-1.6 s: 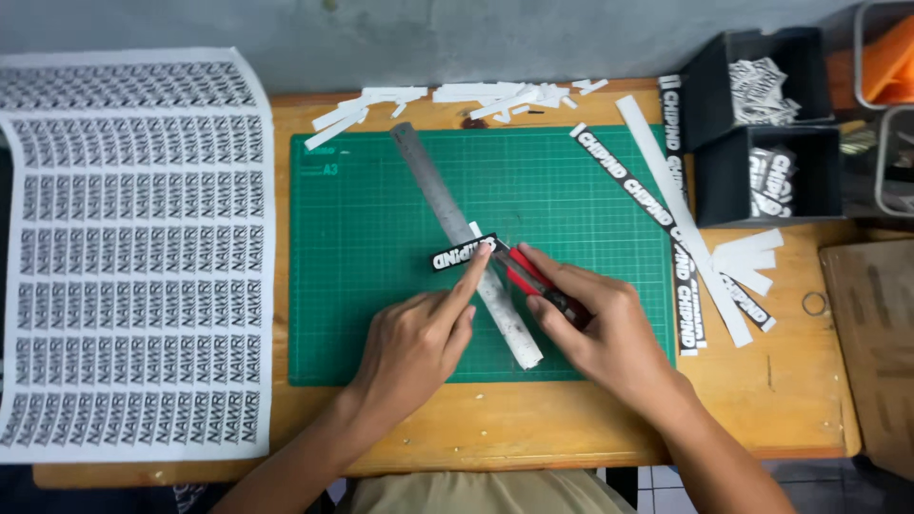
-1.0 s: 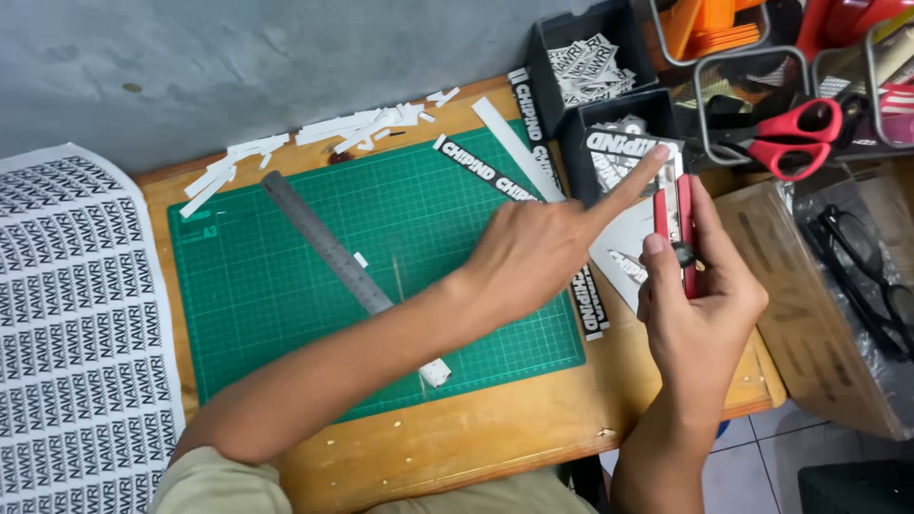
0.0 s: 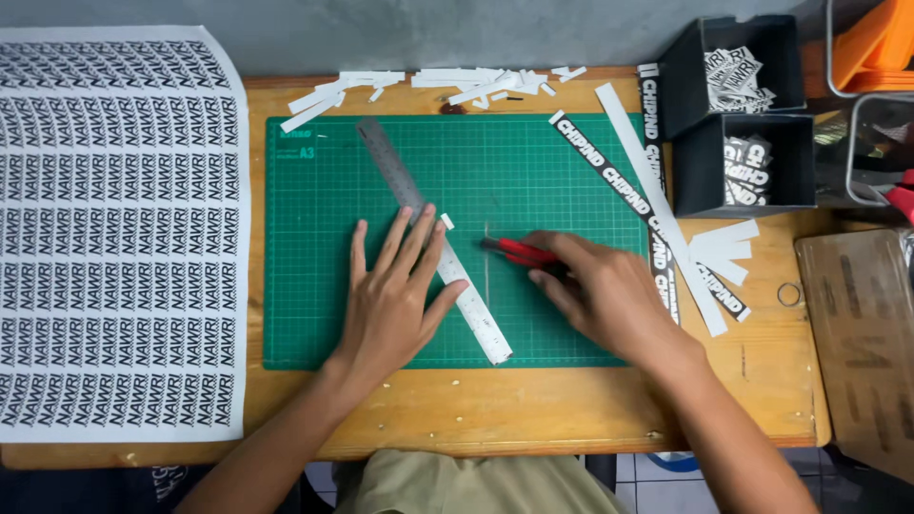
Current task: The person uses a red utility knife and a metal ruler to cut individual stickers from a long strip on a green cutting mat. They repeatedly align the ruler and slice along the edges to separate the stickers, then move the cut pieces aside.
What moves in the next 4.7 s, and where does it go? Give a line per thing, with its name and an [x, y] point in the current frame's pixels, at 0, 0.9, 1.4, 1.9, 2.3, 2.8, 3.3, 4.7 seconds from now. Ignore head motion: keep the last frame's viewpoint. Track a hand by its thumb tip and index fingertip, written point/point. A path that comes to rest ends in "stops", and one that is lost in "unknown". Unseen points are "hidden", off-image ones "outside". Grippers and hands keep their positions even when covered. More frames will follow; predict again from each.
red utility knife: [528, 254] [556, 208] [520, 226] [505, 233] [498, 236] [478, 246] [473, 260] [478, 261]
metal ruler: [434, 243] [434, 243] [434, 243] [434, 243] [428, 252] [436, 277] [436, 277] [457, 233]
long black CHIPIND sticker strip: [647, 214] [639, 205] [583, 196] [540, 202] [541, 202] [506, 211] [462, 204] [413, 205]
left hand: [467, 282]/[446, 224] [453, 288]/[450, 243] [456, 283]/[451, 239] [454, 285]/[449, 236] [455, 294]/[437, 260] [458, 305]/[453, 283] [468, 301]/[439, 235] [362, 254]/[380, 213]
right hand: [536, 276]/[527, 243] [548, 231]/[574, 216] [507, 252]/[525, 216] [494, 257]/[515, 231] [494, 263]/[512, 238] [474, 272]/[490, 246] [464, 281]/[484, 254] [491, 289]/[493, 258]

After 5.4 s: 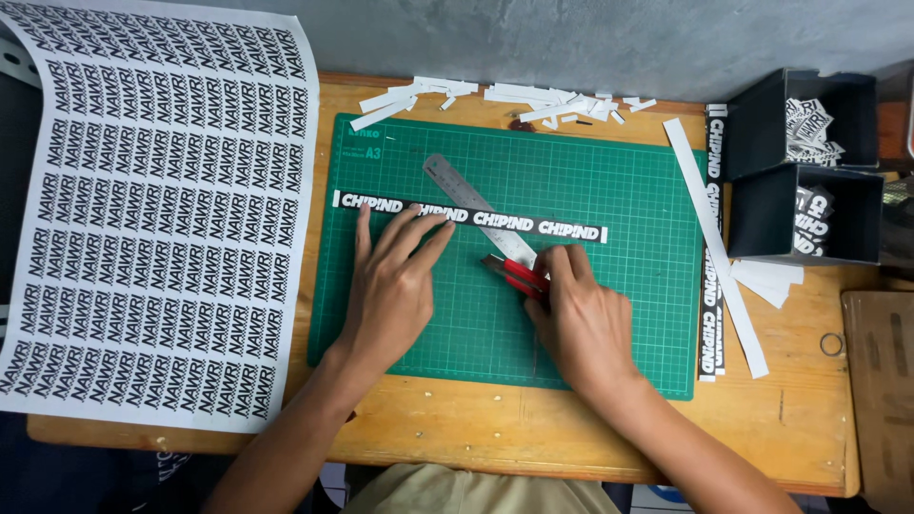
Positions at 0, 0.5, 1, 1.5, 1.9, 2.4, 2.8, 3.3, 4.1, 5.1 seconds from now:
red utility knife: [524, 280] [526, 279] [518, 289] [692, 213] [591, 239] [652, 210] [639, 218] [635, 217] [629, 217] [641, 213]
metal ruler: [517, 251] [512, 253] [507, 265] [662, 224] [571, 253] [579, 253] [579, 253] [578, 254] [585, 291] [588, 291]
long black CHIPIND sticker strip: [470, 217] [469, 212] [467, 212] [461, 217] [478, 229] [486, 232] [487, 227] [472, 231] stops
left hand: [421, 262]/[451, 229] [421, 263]/[452, 230] [421, 261]/[449, 234] [436, 255]/[447, 233] [453, 267]/[462, 248] [568, 311]/[545, 237] [577, 307]/[565, 220] [596, 313]/[587, 222] [595, 341]/[601, 241] [596, 332]/[600, 242]
right hand: [536, 307]/[545, 275] [544, 308]/[549, 271] [532, 322]/[541, 280] [657, 242]/[684, 244] [578, 275]/[590, 265] [627, 235]/[662, 238] [613, 244]/[649, 240] [611, 241]/[642, 236] [607, 243]/[638, 238] [623, 236]/[645, 235]

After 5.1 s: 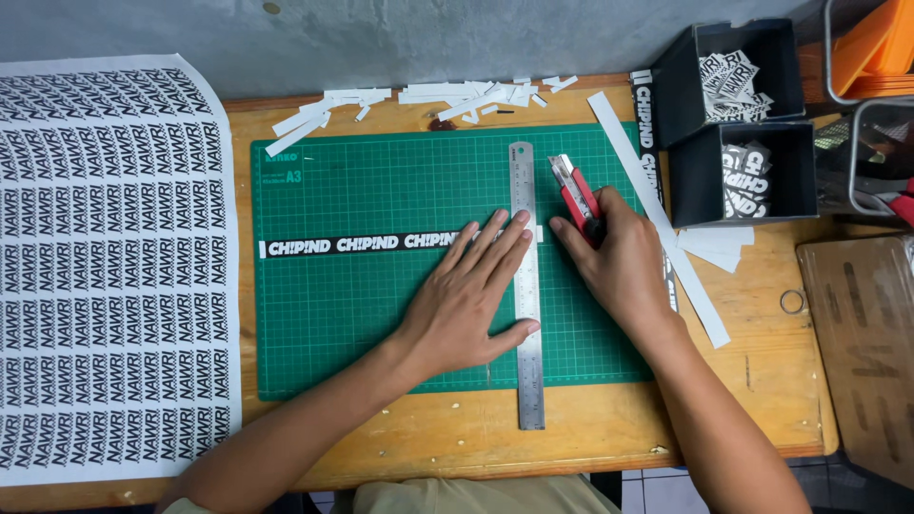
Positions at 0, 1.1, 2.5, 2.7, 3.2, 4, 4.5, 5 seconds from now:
red utility knife: [577, 196] [566, 197] [566, 199] [567, 199] [567, 200] [557, 259] [545, 256] [578, 277]
right hand: [561, 222]/[585, 217] [553, 235]/[579, 216] [552, 237]/[579, 217] [551, 236]/[579, 217] [551, 237]/[581, 218] [564, 293]/[566, 232] [555, 306]/[555, 239] [581, 319]/[582, 253]

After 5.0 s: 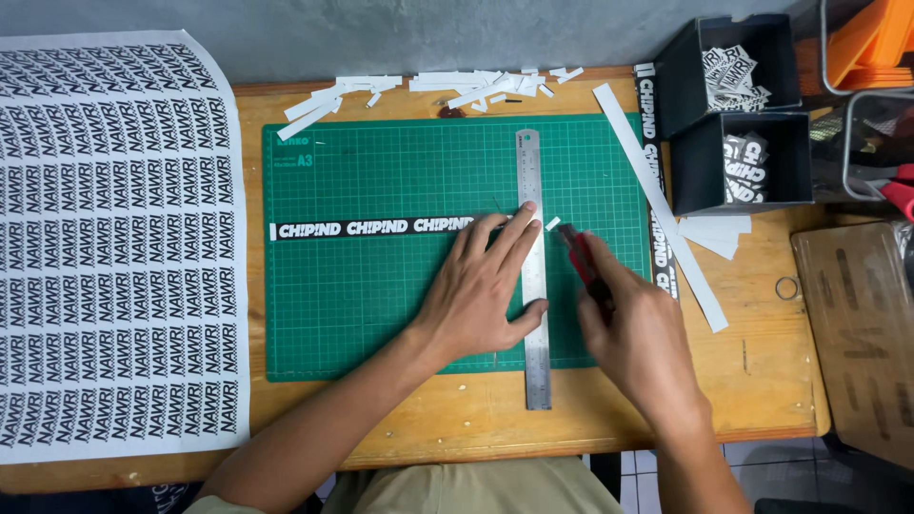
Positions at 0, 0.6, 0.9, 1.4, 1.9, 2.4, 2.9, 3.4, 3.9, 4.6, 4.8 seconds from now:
red utility knife: [584, 261] [604, 169] [586, 187] [574, 196] [570, 190] [569, 189] [569, 189] [589, 176] [599, 181] [592, 184] [591, 183]
metal ruler: [534, 268] [531, 274] [533, 272] [529, 273] [512, 274] [504, 271] stops
long black CHIPIND sticker strip: [410, 226] [404, 231] [410, 234] [438, 231] [440, 227] [432, 224] stops
left hand: [539, 306]/[537, 227] [527, 271]/[531, 228] [525, 269]/[536, 214] [525, 268]/[536, 215] [516, 291]/[503, 236] [518, 293]/[501, 227] [521, 293]/[499, 226] [522, 292]/[502, 224] stops
right hand: [586, 302]/[588, 238] [631, 193]/[610, 169] [589, 221]/[592, 178] [561, 218]/[584, 185] [553, 210]/[582, 184] [553, 211]/[583, 180] [553, 210]/[582, 181] [573, 195]/[600, 165] [589, 202]/[606, 172] [581, 199]/[600, 170] [582, 199]/[599, 168]

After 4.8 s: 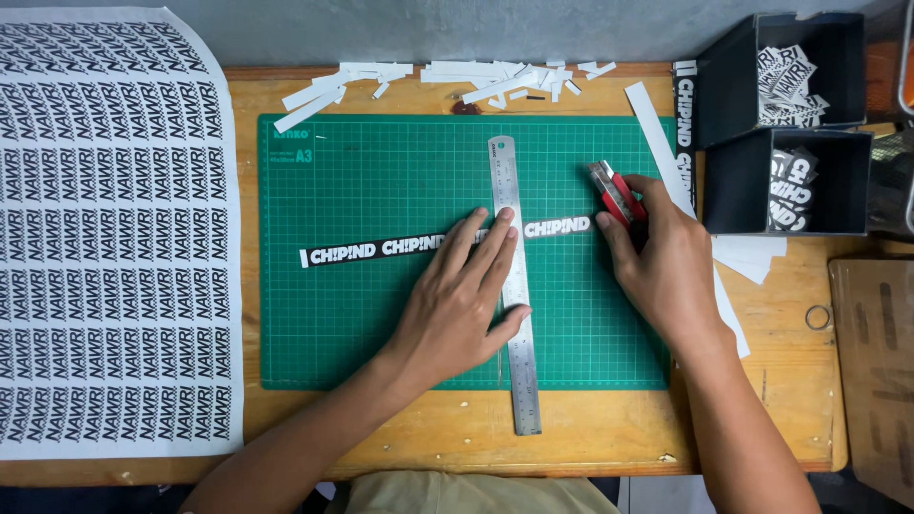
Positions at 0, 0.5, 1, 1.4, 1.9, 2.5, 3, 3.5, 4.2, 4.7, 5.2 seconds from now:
red utility knife: [615, 197] [618, 194] [627, 192] [626, 192] [599, 234] [540, 257] [537, 272] [549, 259] [620, 272] [579, 266] [576, 268]
left hand: [532, 307]/[518, 234] [529, 306]/[514, 242] [529, 308]/[514, 244] [529, 308]/[514, 244] [527, 311]/[513, 249] [524, 313]/[514, 249] [524, 304]/[515, 247] [524, 312]/[515, 247] [528, 310]/[535, 231] stops
right hand: [604, 214]/[626, 180] [606, 213]/[629, 180] [611, 210]/[636, 178] [612, 209]/[638, 179] [589, 268]/[609, 196] [550, 293]/[545, 233] [544, 317]/[544, 252] [552, 292]/[551, 231] [617, 302]/[618, 248] [579, 279]/[563, 222] [581, 281]/[564, 221]

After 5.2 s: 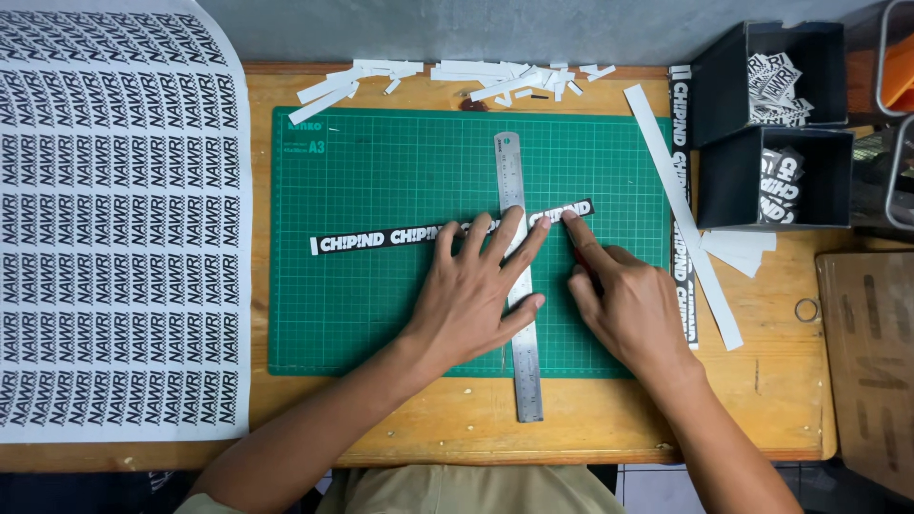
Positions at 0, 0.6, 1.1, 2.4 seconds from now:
red utility knife: [578, 260] [598, 265] [547, 244] [593, 244]
left hand: [538, 295]/[547, 222] [536, 300]/[546, 220] [528, 304]/[524, 235] [525, 298]/[552, 221]
right hand: [583, 272]/[567, 214] [591, 289]/[608, 221] [546, 264]/[549, 219] [593, 255]/[580, 207]

